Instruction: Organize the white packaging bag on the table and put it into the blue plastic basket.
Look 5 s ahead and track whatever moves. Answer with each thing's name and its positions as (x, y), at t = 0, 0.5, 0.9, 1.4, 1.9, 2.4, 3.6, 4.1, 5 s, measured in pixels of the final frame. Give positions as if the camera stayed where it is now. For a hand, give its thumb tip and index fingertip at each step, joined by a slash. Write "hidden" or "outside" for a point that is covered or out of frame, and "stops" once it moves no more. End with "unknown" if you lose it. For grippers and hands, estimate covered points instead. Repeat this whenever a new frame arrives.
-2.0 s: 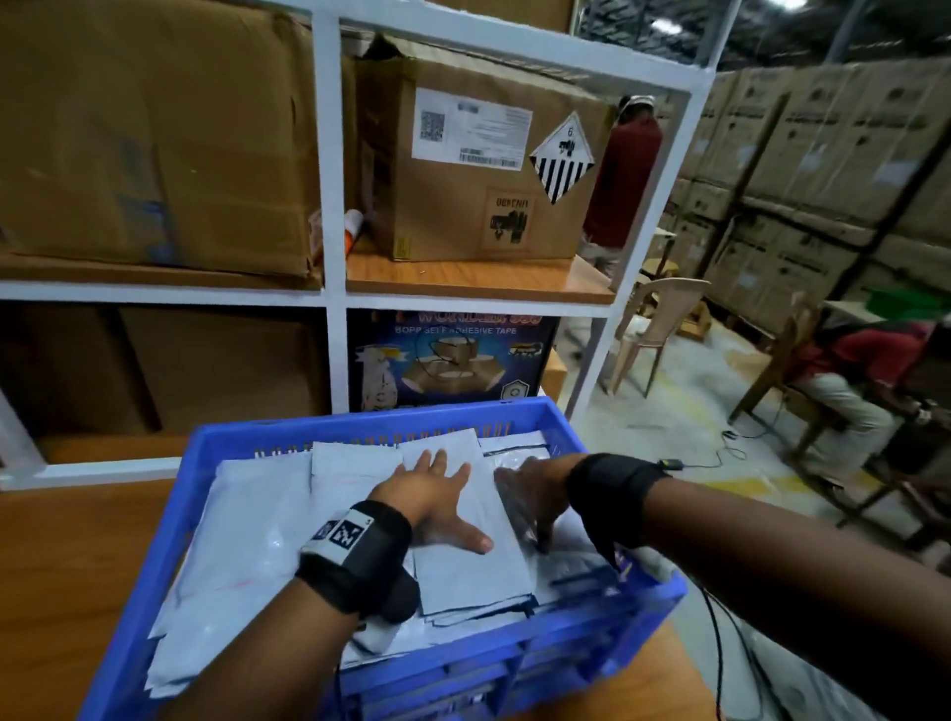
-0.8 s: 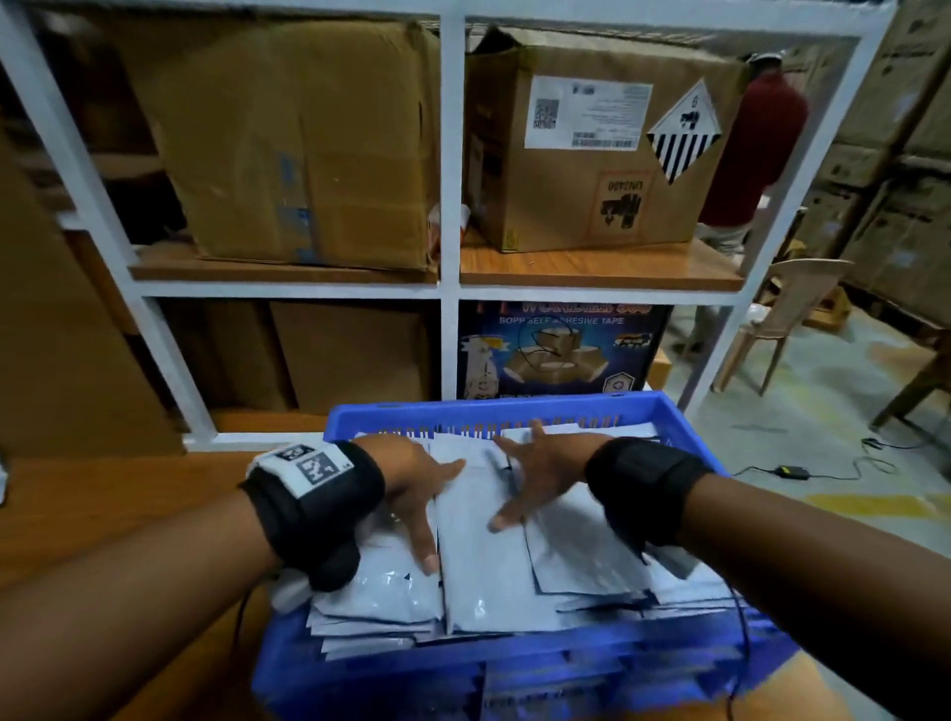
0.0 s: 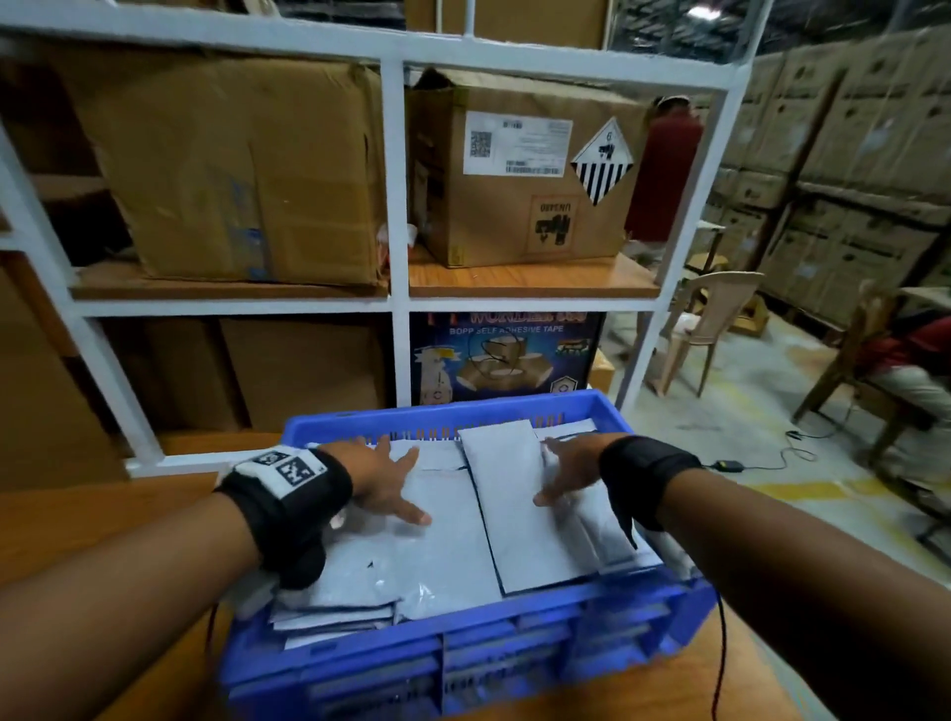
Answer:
white packaging bag with QR label: outside outside outside outside outside outside outside (328, 607) (462, 485)
left hand: (430, 520)/(417, 440) (353, 597)/(300, 494) outside outside outside outside outside (351, 561)/(360, 543) (363, 586)/(374, 513)
right hand: (533, 499)/(548, 446) (435, 544)/(463, 426) outside/(130, 720) outside outside outside outside (453, 577)/(464, 555) (464, 461)/(460, 429)

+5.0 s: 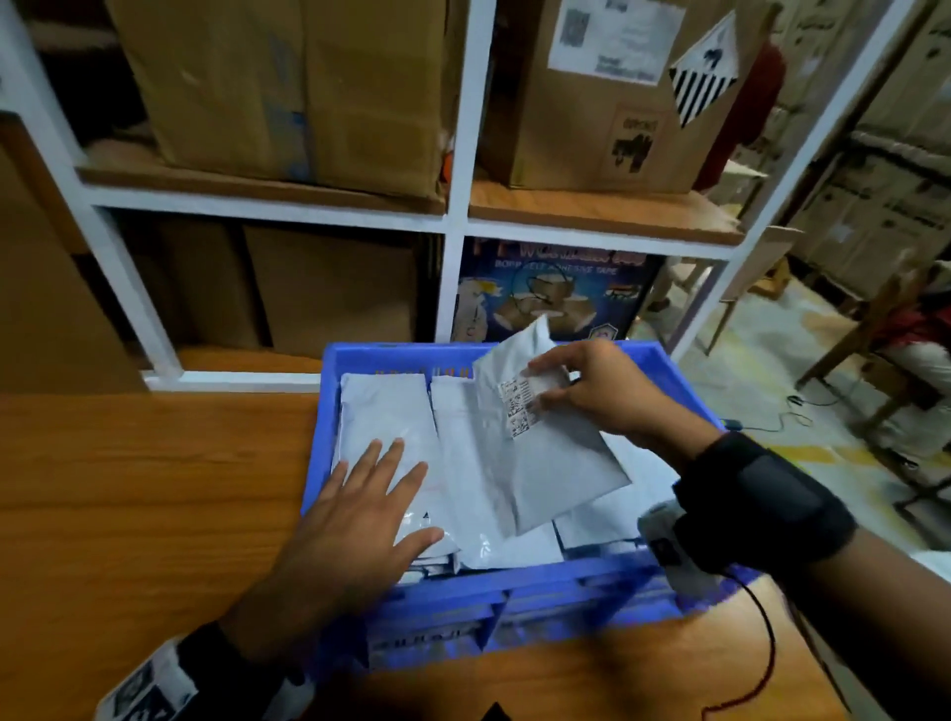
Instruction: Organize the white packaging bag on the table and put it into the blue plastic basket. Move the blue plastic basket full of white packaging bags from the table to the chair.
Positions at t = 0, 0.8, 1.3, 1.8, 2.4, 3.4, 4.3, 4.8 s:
blue plastic basket: (528, 498) (528, 498) (528, 498) (528, 498) (572, 515) (777, 616) outside outside
white packaging bag with QR label: (542, 434) (540, 475) (549, 476) (549, 476) (549, 476) (898, 636) outside outside
left hand: (444, 535)/(431, 452) (532, 470)/(494, 390) (523, 487)/(481, 410) (500, 454)/(479, 382) (402, 543)/(350, 468) (698, 659)/(651, 565) outside outside
right hand: (531, 406)/(526, 371) (547, 474)/(510, 389) (579, 462)/(558, 377) (578, 453)/(577, 375) (638, 563)/(619, 555) outside outside outside

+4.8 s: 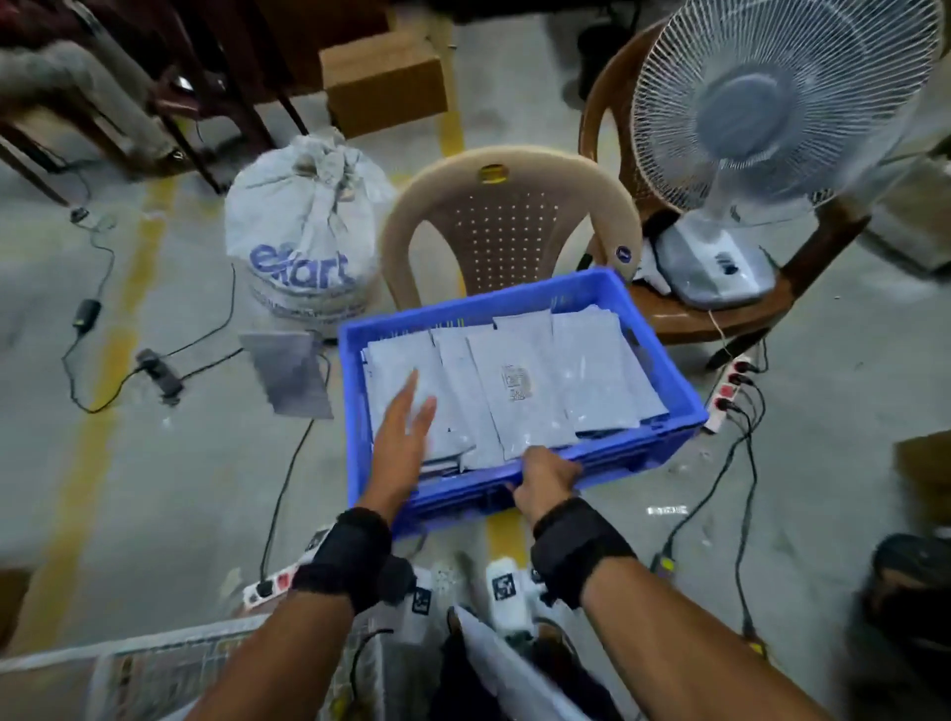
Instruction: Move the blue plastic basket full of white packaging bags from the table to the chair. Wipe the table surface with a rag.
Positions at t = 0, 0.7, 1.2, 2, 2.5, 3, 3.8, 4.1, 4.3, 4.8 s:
blue plastic basket: (513, 398) (478, 403) (478, 403) (478, 403) (478, 403) (478, 403) (478, 403) hidden hidden hidden
white packaging bag with QR label: (519, 389) (497, 393) (497, 393) (497, 393) (497, 393) (497, 393) hidden hidden hidden hidden
left hand: (437, 393)/(422, 366) (473, 439)/(462, 401) (456, 417)/(431, 389) (445, 373)/(422, 344) (375, 347)/(349, 304) (273, 656)/(190, 606) unknown
right hand: (529, 446)/(539, 451) (485, 456)/(479, 472) (478, 428)/(498, 384) (468, 373)/(490, 329) (441, 338)/(475, 275) (362, 579)/(365, 454) unknown

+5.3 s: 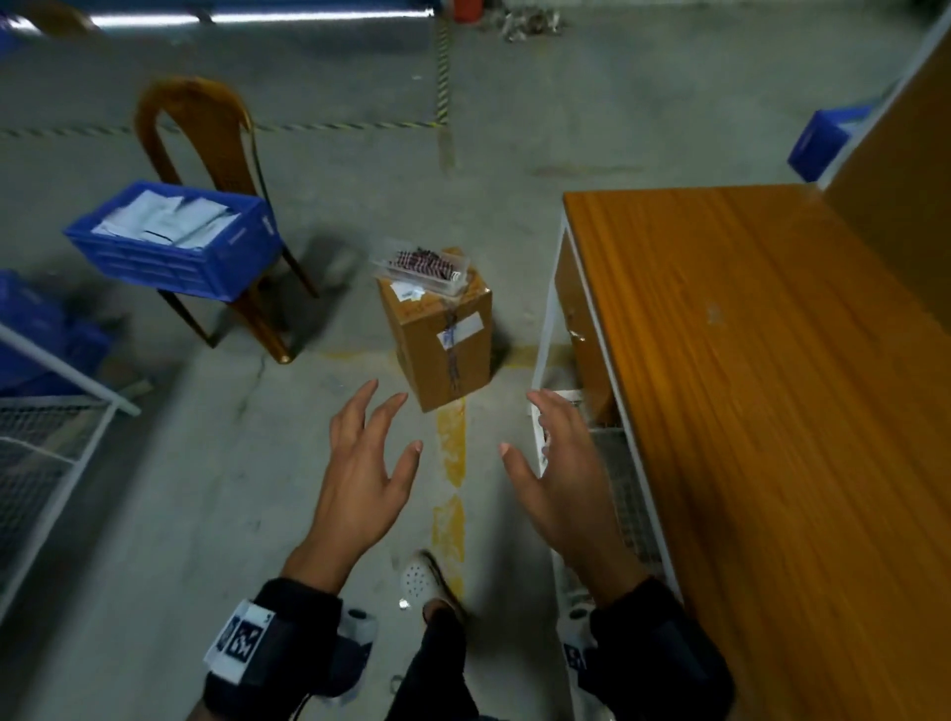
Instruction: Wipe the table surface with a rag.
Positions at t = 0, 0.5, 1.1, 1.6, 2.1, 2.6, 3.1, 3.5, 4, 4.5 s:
maroon and white checkered rag: (425, 265) (425, 265) (425, 265) (418, 262) (416, 238) (485, 164) (604, 166) (611, 200) (608, 234) (631, 231)
left hand: (417, 445)/(403, 398) (351, 250)/(350, 232) (387, 217)/(390, 217) (402, 262)/(406, 263) (395, 225)/(401, 211) (458, 129)/(451, 128) (581, 115)/(579, 112) (562, 176)/(566, 173) (557, 200)/(553, 204) (571, 194)/(575, 193)
right hand: (504, 446)/(532, 392) (420, 255)/(440, 235) (437, 226)/(436, 226) (427, 263)/(429, 266) (426, 208)/(428, 212) (514, 122)/(512, 116) (609, 128)/(621, 126) (587, 197)/(589, 184) (556, 205)/(568, 206) (582, 200)/(602, 185)

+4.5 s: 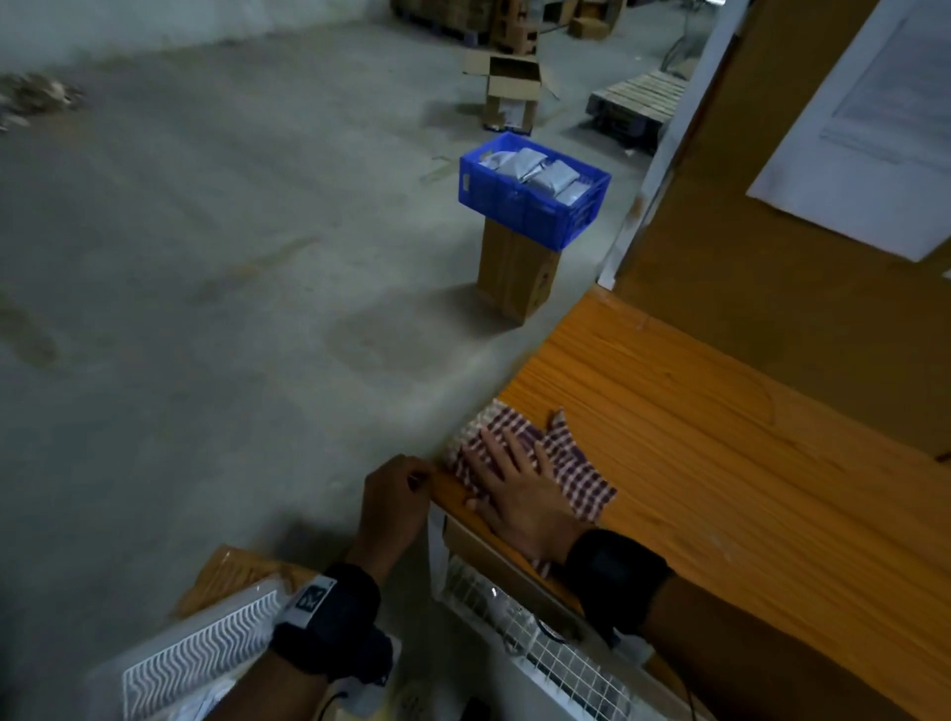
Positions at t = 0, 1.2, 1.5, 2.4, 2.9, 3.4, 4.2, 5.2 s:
maroon and white checkered rag: (532, 468) (601, 363) (604, 351) (609, 393) (588, 464) (595, 541) (740, 621) (741, 571)
left hand: (431, 478)/(433, 471) (519, 444)/(493, 414) (547, 448)/(528, 372) (538, 446)/(531, 365) (534, 479)/(516, 404) (505, 504)/(489, 460) (502, 520)/(498, 458) (551, 510)/(563, 438)
right hand: (471, 496)/(468, 447) (564, 350)/(567, 328) (575, 340)/(568, 318) (589, 390)/(580, 359) (562, 469)/(555, 428) (557, 541)/(556, 487) (684, 580)/(720, 547) (705, 550)/(725, 506)

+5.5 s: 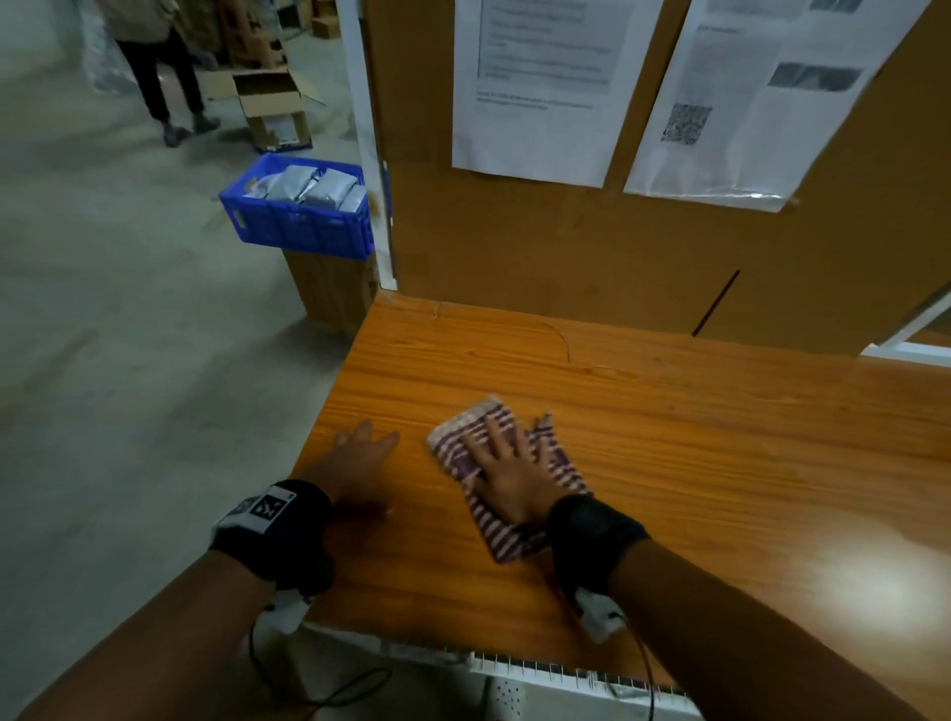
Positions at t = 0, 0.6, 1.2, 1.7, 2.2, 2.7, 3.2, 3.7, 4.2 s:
maroon and white checkered rag: (505, 476) (487, 367) (616, 367) (526, 364) (541, 440) (671, 566) (736, 633) (653, 600) (744, 557)
left hand: (391, 510)/(392, 427) (387, 455)/(380, 375) (388, 452)/(381, 370) (388, 449)/(381, 375) (418, 537)/(414, 444) (428, 567)/(409, 501) (462, 580)/(448, 518) (531, 584)/(524, 510) (567, 602)/(530, 507)
right hand: (465, 478)/(466, 435) (450, 361)/(459, 336) (576, 352)/(596, 333) (489, 362)/(497, 336) (495, 435)/(510, 399) (615, 542)/(644, 502) (677, 598)/(704, 553) (611, 583)/(618, 533) (694, 541)/(705, 496)

